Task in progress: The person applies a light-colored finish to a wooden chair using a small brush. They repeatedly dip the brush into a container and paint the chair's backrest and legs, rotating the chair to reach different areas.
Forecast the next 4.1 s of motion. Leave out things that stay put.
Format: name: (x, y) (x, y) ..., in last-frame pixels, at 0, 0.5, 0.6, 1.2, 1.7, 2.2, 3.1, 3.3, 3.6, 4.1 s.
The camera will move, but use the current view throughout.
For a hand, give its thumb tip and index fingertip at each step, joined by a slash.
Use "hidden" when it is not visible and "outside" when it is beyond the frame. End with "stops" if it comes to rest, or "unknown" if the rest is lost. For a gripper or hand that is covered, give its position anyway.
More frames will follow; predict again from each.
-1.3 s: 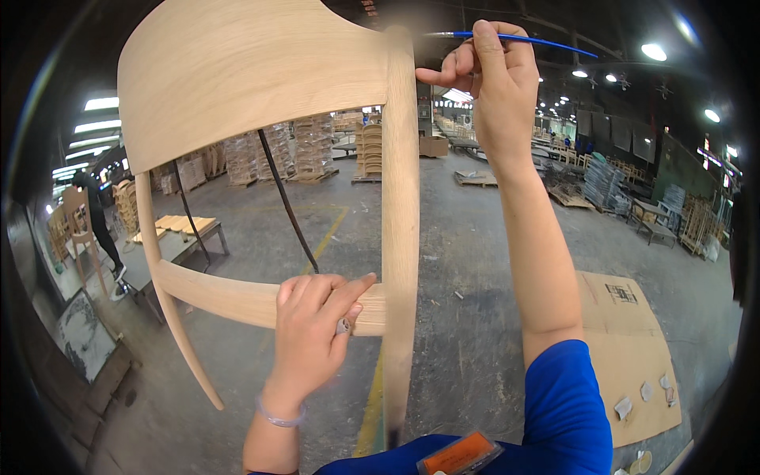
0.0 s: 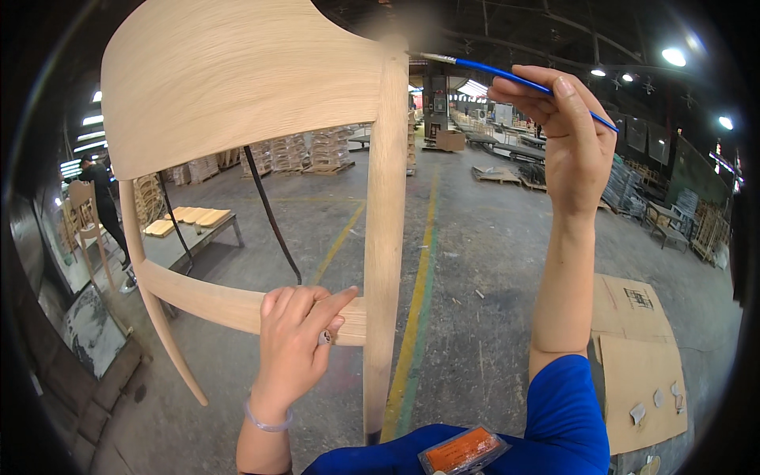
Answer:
light wooden chair frame: (249, 85) (241, 85) (240, 84) (234, 85) (230, 85) (224, 84) (215, 89) (212, 90) (208, 90) (202, 91)
thin blue paintbrush: (517, 78) (492, 71) (488, 67) (474, 58) (466, 53) (455, 48) (430, 42) (423, 41) (413, 39) (395, 36)
small metallic finish container: (324, 337) (314, 332) (312, 331) (307, 327) (304, 324) (298, 323) (287, 316) (284, 314) (279, 311) (271, 305)
left hand: (335, 316)/(350, 294) (324, 311)/(338, 288) (323, 310)/(337, 287) (319, 303)/(331, 285) (313, 303)/(326, 282) (309, 302)/(322, 279) (297, 294)/(308, 274) (292, 292)/(305, 272) (288, 289)/(300, 268) (280, 283)/(291, 265)
right hand: (560, 79)/(522, 69) (525, 68)/(497, 62) (521, 65)/(493, 57) (496, 52)/(473, 49) (488, 46)/(469, 43) (474, 41)/(456, 39) (444, 32)/(430, 32) (439, 33)/(423, 33) unknown

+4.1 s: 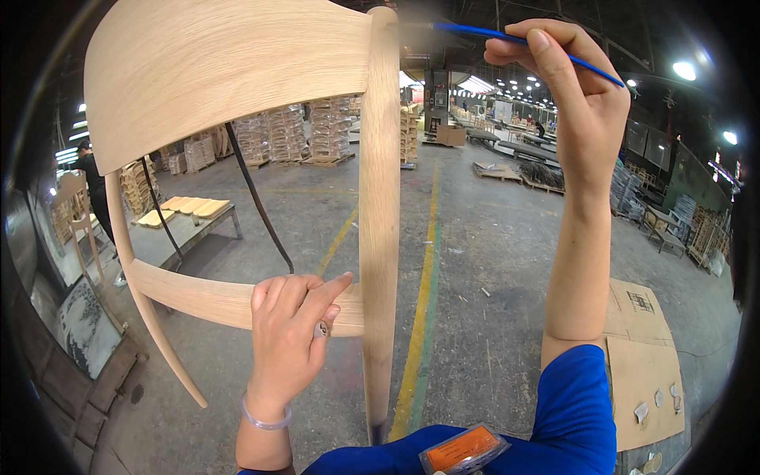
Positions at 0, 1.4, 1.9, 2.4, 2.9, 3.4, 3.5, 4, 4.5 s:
light wooden chair frame: (234, 59) (212, 73) (217, 74) (206, 77) (197, 88) (192, 94) (191, 94) (188, 97) (185, 99)
thin blue paintbrush: (512, 38) (450, 48) (438, 49) (411, 51) (365, 68) (351, 74) (349, 74) (337, 77) (332, 76)
small metallic finish container: (321, 329) (297, 319) (299, 303) (287, 285) (274, 265) (268, 260) (266, 259) (261, 259) (257, 257)
left hand: (331, 303)/(342, 280) (307, 293)/(317, 271) (308, 280)/(315, 259) (293, 263)/(302, 244) (276, 247)/(284, 231) (272, 241)/(276, 229) (269, 241)/(275, 227) (266, 241)/(268, 229) (260, 240)/(267, 222)
right hand: (537, 40)/(513, 27) (459, 48)/(446, 37) (447, 51)/(433, 40) (425, 53)/(413, 45) (378, 68)/(365, 60) (362, 75)/(350, 69) (358, 75)/(348, 70) (345, 77)/(334, 73) (341, 76)/(331, 69)

